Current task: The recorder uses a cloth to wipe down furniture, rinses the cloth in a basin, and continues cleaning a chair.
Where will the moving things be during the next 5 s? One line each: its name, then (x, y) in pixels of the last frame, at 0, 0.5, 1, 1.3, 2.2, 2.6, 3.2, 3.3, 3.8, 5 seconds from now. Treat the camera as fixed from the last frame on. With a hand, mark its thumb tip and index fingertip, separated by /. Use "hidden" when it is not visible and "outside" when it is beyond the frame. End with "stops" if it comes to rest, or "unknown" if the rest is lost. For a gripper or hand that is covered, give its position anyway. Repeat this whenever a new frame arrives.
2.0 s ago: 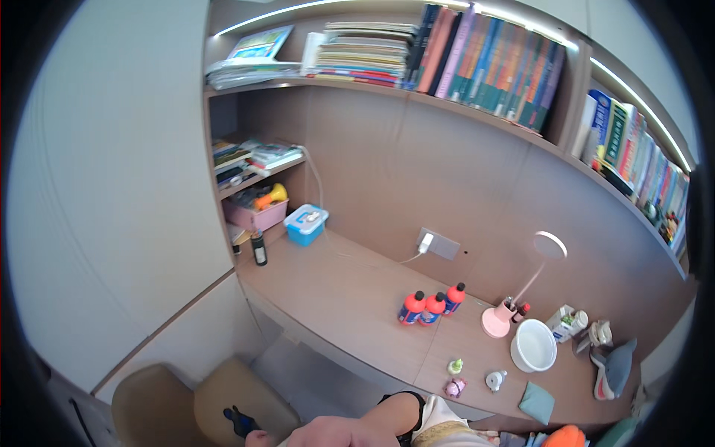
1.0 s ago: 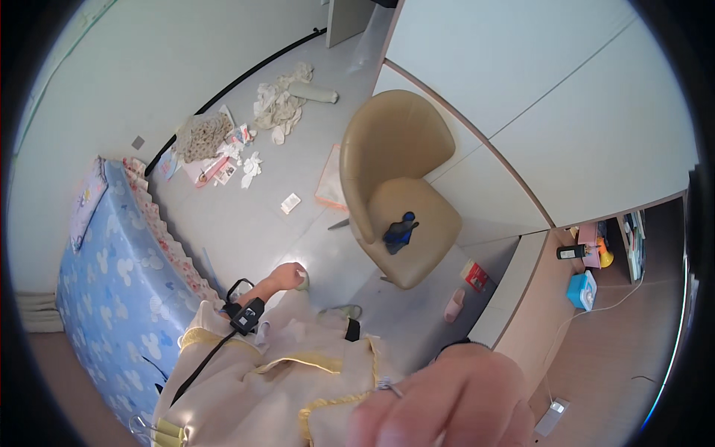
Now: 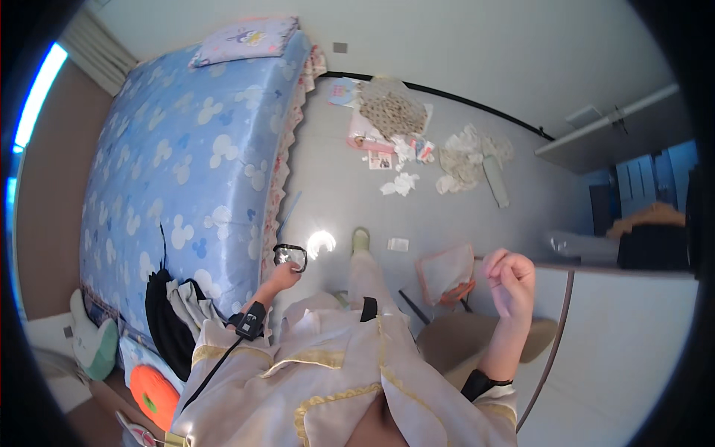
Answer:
beige patterned cloth: (391, 108) (391, 108) (391, 108) (391, 108) (391, 108) (391, 108) (391, 108) (391, 108) (391, 108) (383, 122)
left hand: (299, 275)/(297, 268) (287, 247)/(285, 243) (275, 190)/(274, 189) (294, 152)/(293, 151) (316, 134)/(315, 135) (325, 125)/(324, 127) (349, 134)/(350, 135) (353, 138)/(352, 138) (362, 151)/(360, 149) (379, 124)/(377, 127)
right hand: (508, 277)/(497, 282) (424, 178)/(423, 179) (420, 167)/(420, 167) (429, 184)/(428, 184) (441, 154)/(440, 156) (429, 163)/(428, 166) (417, 189)/(416, 192) (414, 183)/(413, 186) (406, 142)/(407, 136) (376, 140)/(371, 141)

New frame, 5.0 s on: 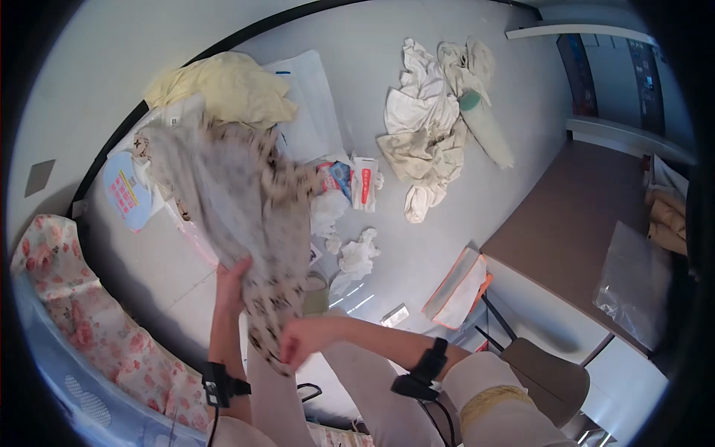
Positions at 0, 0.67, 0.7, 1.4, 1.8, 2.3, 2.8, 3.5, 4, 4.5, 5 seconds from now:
beige patterned cloth: (244, 218) (501, 199) (518, 189) (473, 86) stops
pale yellow cloth: (227, 89) (227, 89) (227, 89) (227, 89) (212, 99) (329, 361) (389, 403) (545, 435) (542, 409) stops
keys on a key ring: hidden (376, 340) (373, 339) (228, 293) (211, 291) (272, 316) hidden hidden (468, 437) outside outside
left hand: (245, 254)/(242, 242) (384, 367)/(397, 343) (379, 366)/(391, 342) (244, 304)/(244, 295) (226, 297)/(225, 286) (292, 352)/(292, 333) outside/(343, 435) outside/(460, 445) (445, 444)/(451, 437) (419, 442)/(428, 433) outside
right hand: (298, 367)/(286, 362) (601, 203)/(592, 185) (617, 195)/(611, 178) (281, 161)/(269, 136) (251, 124)/(254, 120) outside/(384, 446) outside/(400, 441) outside (491, 436)/(512, 418) outside/(422, 437) outside/(372, 446)

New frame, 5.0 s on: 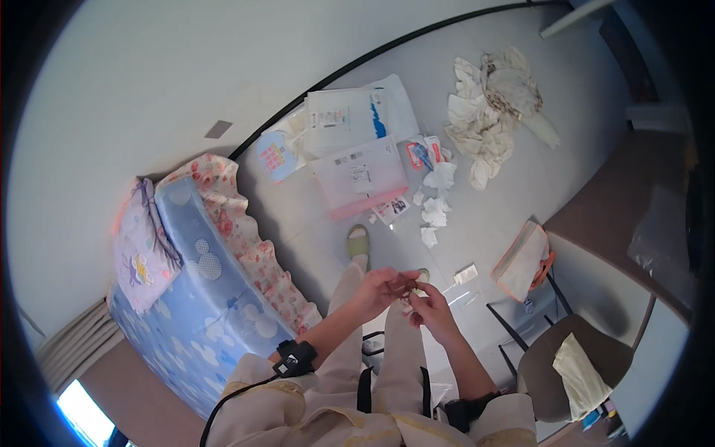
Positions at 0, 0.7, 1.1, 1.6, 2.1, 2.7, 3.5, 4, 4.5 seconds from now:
keys on a key ring: (407, 292) (323, 251) (317, 284) (292, 343) (249, 381) (247, 379) hidden hidden hidden
left hand: (395, 272)/(404, 279) (304, 235)/(329, 221) (318, 254)/(323, 239) (299, 333)/(296, 331) (259, 373)/(252, 375) (366, 396)/(362, 394) (430, 419)/(428, 414) (475, 413)/(473, 410) (498, 408)/(498, 404)
right hand: (413, 295)/(408, 289) (349, 260)/(343, 271) (378, 264)/(375, 277) (381, 279)/(383, 286) (355, 325)/(357, 324) (326, 370)/(319, 367) (366, 437)/(367, 437) outside outside

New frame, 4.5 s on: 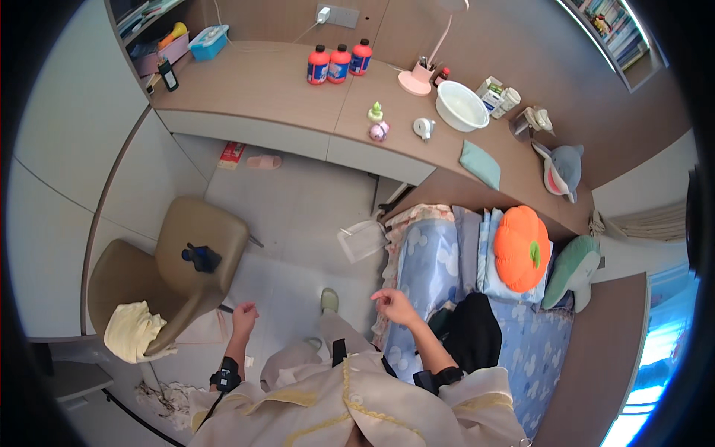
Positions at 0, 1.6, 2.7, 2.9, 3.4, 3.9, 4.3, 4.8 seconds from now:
blue and dark gray cloth: (201, 258) (201, 258) (202, 258) (202, 259) (281, 170) (387, 139) (375, 104) (296, 103)
left hand: (254, 309)/(254, 305) (280, 204)/(279, 203) (225, 272)/(211, 269) (220, 272)/(215, 273) (291, 187)/(295, 191) (359, 154)/(361, 151) (339, 111)/(344, 113) (247, 130)/(251, 132)
right hand: (378, 308)/(373, 300) (436, 172)/(434, 169) (337, 227)/(333, 224) (327, 230)/(325, 227) (292, 182)/(295, 185) (394, 139)/(385, 142) (416, 116)/(407, 117) (340, 81)/(331, 82)

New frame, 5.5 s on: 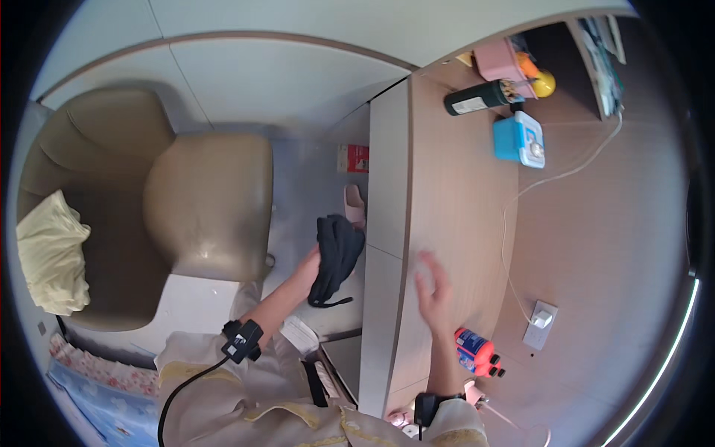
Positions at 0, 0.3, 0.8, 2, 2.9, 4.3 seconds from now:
blue and dark gray cloth: (335, 257) (383, 209) (379, 136) (374, 169) (375, 162) (387, 135)
left hand: (331, 249)/(338, 240) (390, 251)/(394, 231) (394, 177)/(397, 160) (390, 198)/(394, 185) (391, 189)/(396, 175) (410, 156)/(406, 130)
right hand: (408, 282)/(412, 262) (421, 246)/(440, 224) unknown

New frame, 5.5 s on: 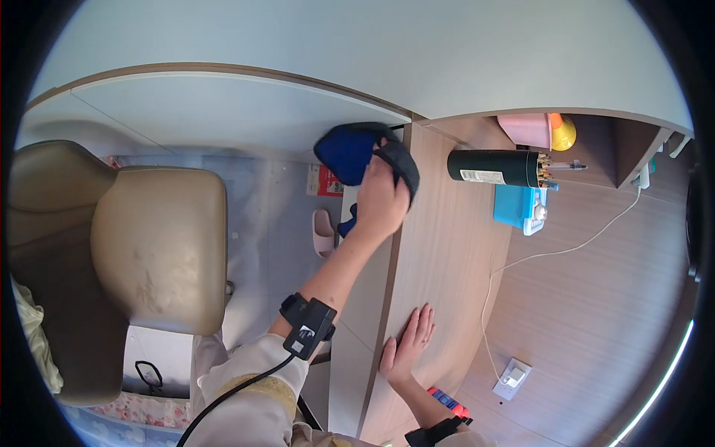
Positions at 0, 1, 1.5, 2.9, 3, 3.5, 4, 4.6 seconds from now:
blue and dark gray cloth: (364, 161) (339, 305) (352, 245) (340, 288) (334, 319) (331, 403) (351, 382) (348, 402)
left hand: (400, 174)/(385, 141) (352, 320)/(349, 295) (380, 268)/(374, 236) (344, 289)/(341, 269) (339, 318)/(337, 301) (340, 404)/(339, 392) (367, 395)/(366, 376) (364, 423)/(366, 408)

